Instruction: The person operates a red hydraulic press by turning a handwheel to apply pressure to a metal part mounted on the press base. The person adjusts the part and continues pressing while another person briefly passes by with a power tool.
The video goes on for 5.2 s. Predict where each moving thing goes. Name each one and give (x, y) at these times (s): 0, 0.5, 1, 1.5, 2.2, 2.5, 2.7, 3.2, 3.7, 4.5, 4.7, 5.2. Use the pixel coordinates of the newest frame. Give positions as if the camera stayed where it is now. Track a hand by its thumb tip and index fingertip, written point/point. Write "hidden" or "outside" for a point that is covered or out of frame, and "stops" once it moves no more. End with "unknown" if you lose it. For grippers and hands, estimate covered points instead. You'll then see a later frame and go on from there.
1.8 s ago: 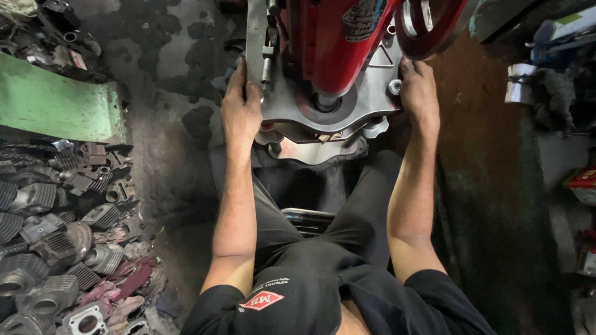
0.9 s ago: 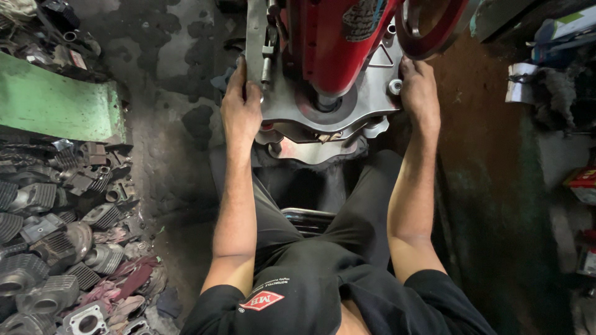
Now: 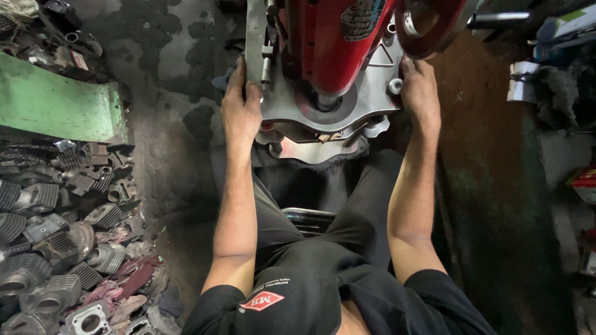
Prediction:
left hand: (250, 83)/(239, 56) (249, 80)/(239, 55) (250, 80)/(240, 55) (252, 78)/(243, 53) (254, 75)/(244, 51) (253, 74)/(244, 50) stops
right hand: (409, 56)/(394, 65) (407, 55)/(395, 61) (407, 56)/(398, 63) (407, 57)/(399, 64) (404, 48)/(394, 53) (405, 48)/(395, 61) (405, 47)/(394, 59) (405, 48)/(396, 57) (405, 48)/(397, 62) (407, 46)/(391, 51) (405, 46)/(390, 59) (404, 48)/(386, 55)

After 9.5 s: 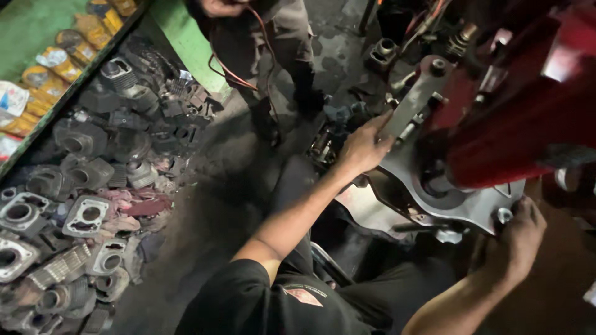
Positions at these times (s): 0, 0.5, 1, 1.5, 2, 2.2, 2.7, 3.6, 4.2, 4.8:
right hand: (526, 204)/(509, 202) (514, 174)/(507, 179) (516, 178)/(510, 178) (526, 196)/(510, 198) (527, 203)/(508, 196) (523, 203)/(507, 193) stops

